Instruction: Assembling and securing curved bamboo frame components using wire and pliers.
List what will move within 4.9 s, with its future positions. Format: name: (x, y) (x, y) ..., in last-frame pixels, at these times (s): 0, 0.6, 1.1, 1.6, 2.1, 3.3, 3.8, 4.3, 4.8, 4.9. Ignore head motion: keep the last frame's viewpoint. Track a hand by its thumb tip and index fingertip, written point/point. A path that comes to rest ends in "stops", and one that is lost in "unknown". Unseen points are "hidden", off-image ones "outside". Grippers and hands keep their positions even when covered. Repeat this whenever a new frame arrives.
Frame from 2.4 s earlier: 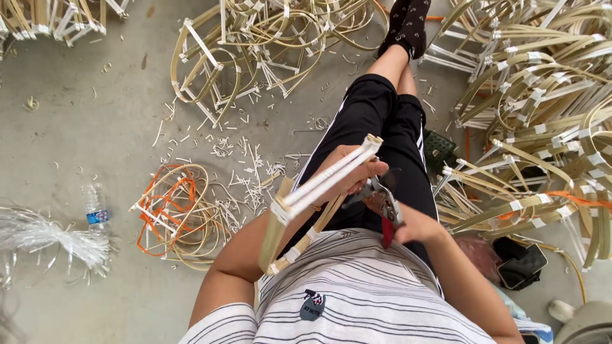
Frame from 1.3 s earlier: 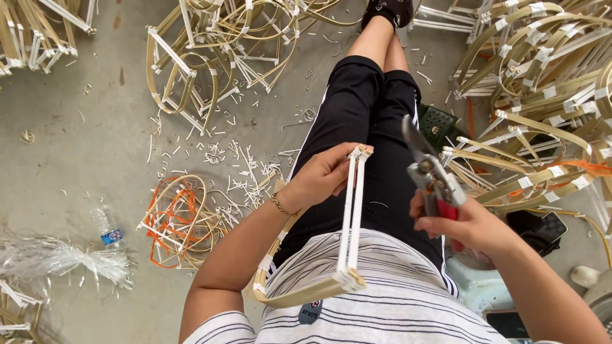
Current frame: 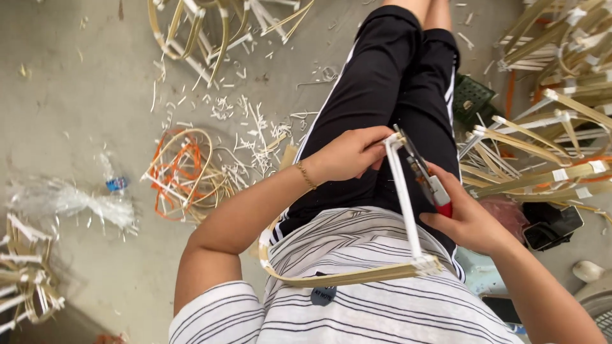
red-handled pruning shears: (426, 177) (412, 170) (376, 189) stops
curved bamboo frame with white crossbar: (344, 225) (338, 213) (391, 124) (476, 174) hidden hidden hidden hidden hidden hidden
curved bamboo frame with white crossbar: hidden hidden hidden hidden hidden (413, 155) (375, 170) outside (488, 72) (465, 107)
orange tying strip: outside outside outside outside outside (609, 147) (512, 100) outside (597, 215) (597, 215)
left hand: (387, 147)/(399, 146) (379, 150)/(393, 147) (318, 28)/outside (373, 173)/(396, 135) (302, 36)/(284, 2) (372, 121)/(371, 115) (341, 102)/(348, 91) (377, 12)/(381, 0) (381, 73)/(384, 54) (373, 94)/(377, 78)
right hand: (423, 219)/(424, 164) (409, 195)/(410, 172) (386, 209)/(392, 155) (440, 168)/(445, 146) (556, 193)/(584, 202) (436, 222)/(439, 195) (581, 110)/(569, 108) outside (468, 162)/(514, 111) (433, 181)/(453, 152)

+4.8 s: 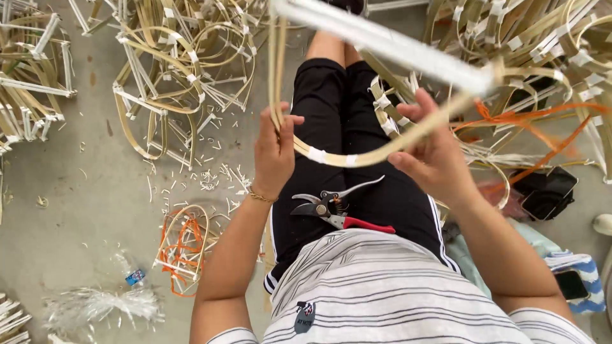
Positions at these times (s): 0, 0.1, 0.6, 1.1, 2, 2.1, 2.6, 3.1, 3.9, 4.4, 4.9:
curved bamboo frame with white crossbar: (368, 86) (371, 116) (281, 182) (328, 143) (417, 126) (414, 120) (355, 149) (337, 165) (217, 127) stops
curved bamboo frame with white crossbar: hidden hidden (394, 118) (394, 118) (394, 118) (394, 118) (394, 118) (394, 118) (412, 98) (424, 97) (343, 180)
left hand: (289, 118)/(285, 104) (295, 135)/(294, 121) (290, 153)/(292, 152) (291, 154)/(293, 144) (335, 212)/(331, 195) (335, 211)/(330, 193) (293, 143)/(283, 122) (289, 143)/(290, 128) (337, 140)/(336, 134) (361, 147)/(359, 110) (339, 170)/(349, 137)
right hand: (391, 161)/(405, 106) (377, 185)/(381, 155) (331, 240)/(322, 221) (363, 193)/(360, 171) (433, 135)/(428, 110) (428, 138)/(423, 111) (391, 184)/(387, 157) (372, 221)/(368, 187) (410, 135)/(413, 134) (367, 183)/(366, 170) (373, 159)/(359, 135)

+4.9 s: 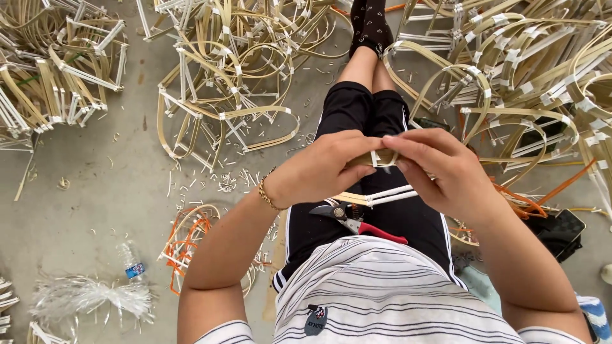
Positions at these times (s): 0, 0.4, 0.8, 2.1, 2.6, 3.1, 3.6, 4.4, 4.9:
curved bamboo frame with white crossbar: (378, 177) (376, 167) (395, 140) (389, 170) (397, 180) (387, 180) (392, 173) (385, 140) (416, 173)
left hand: (371, 170)/(387, 140) (373, 152)/(387, 123) (366, 137)/(372, 114) (370, 170)/(378, 152) (378, 195)/(375, 176) (367, 183)/(373, 166) (367, 177)/(369, 163) (332, 122)/(347, 108) (342, 159)/(350, 153)
right hand: (405, 164)/(397, 139) (414, 174)/(417, 168) (384, 210)/(388, 204) (399, 191)/(404, 188) (373, 133)/(381, 140) (371, 165)/(373, 166) (378, 200)/(381, 192) (447, 97)/(445, 101) (374, 162)/(368, 170)

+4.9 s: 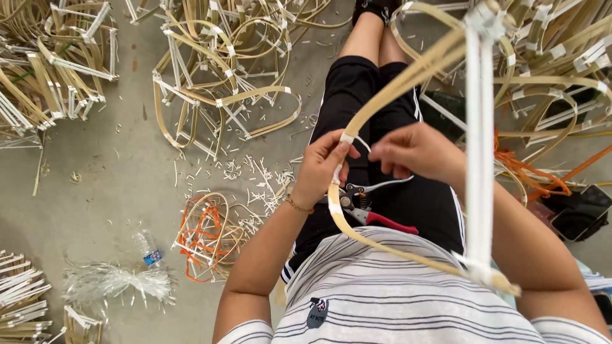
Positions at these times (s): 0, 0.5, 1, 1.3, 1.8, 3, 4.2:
curved bamboo frame with white crossbar: (426, 158) (442, 179) (390, 127) (406, 134) (379, 110) (457, 147) (461, 148)
left hand: (345, 144)/(355, 136) (359, 153)/(368, 144) (353, 165)/(366, 169) (362, 172)/(371, 177) (365, 166)/(378, 166) (367, 161)/(377, 162) (362, 160)/(376, 162)
right hand: (380, 144)/(375, 153) (380, 173)/(371, 170) (396, 165)/(387, 157) (387, 201)/(373, 192) (386, 181)/(368, 166) (370, 158)/(378, 154) (373, 158)/(375, 144)

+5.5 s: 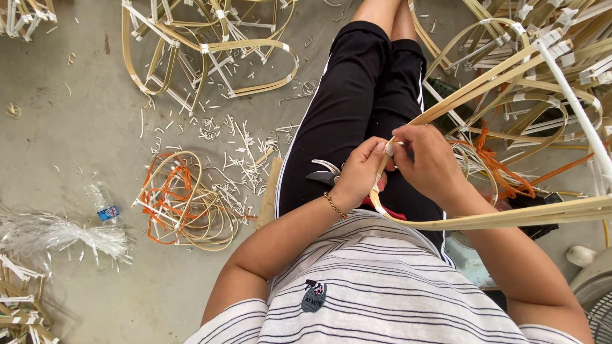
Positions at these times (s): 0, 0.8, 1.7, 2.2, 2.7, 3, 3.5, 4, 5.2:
curved bamboo frame with white crossbar: (492, 143) (489, 143) (444, 111) (486, 134) (492, 140) (491, 147) (491, 145) (486, 135) (391, 116)
left hand: (382, 144)/(394, 153) (383, 147)/(395, 156) (386, 143)/(395, 156) (385, 143)/(396, 146) (390, 145)/(400, 149) (390, 145)/(399, 149) (389, 144)/(399, 150) (387, 142)/(399, 154) (378, 151)/(382, 158)
right hand: (394, 147)/(400, 132) (392, 155)/(397, 146) (410, 150)/(417, 141) (400, 142)/(410, 134) (397, 145)/(406, 141) (398, 150)/(406, 147) (402, 145)/(408, 131) (402, 151)/(407, 136) (411, 154)/(415, 143)

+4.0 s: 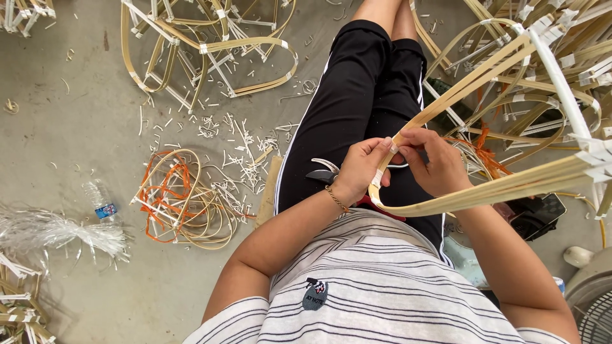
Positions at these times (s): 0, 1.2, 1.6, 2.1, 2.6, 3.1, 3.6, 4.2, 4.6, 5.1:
curved bamboo frame with white crossbar: (488, 134) (392, 114) (380, 105) (405, 115) (434, 122) (371, 86) (385, 100) (333, 33) (347, 45) (342, 51)
green-handled scissors: hidden hidden hidden hidden hidden hidden hidden hidden (405, 188) (418, 178)
left hand: (388, 140)/(400, 152) (379, 149)/(383, 156) (378, 146)/(384, 160) (368, 144)/(383, 151) (378, 137)/(385, 146) (374, 136)/(381, 141) (379, 146)/(385, 148) (375, 103)/(378, 105) (369, 119)/(376, 124) (367, 125)/(375, 126)
right hand: (403, 149)/(408, 134) (412, 152)/(417, 141) (400, 157)/(404, 152) (400, 159)/(404, 154) (386, 158)/(392, 149) (396, 163)/(397, 147) (384, 173)/(388, 166) (470, 185)/(476, 177) (423, 207)/(427, 202) (423, 190)/(423, 183)

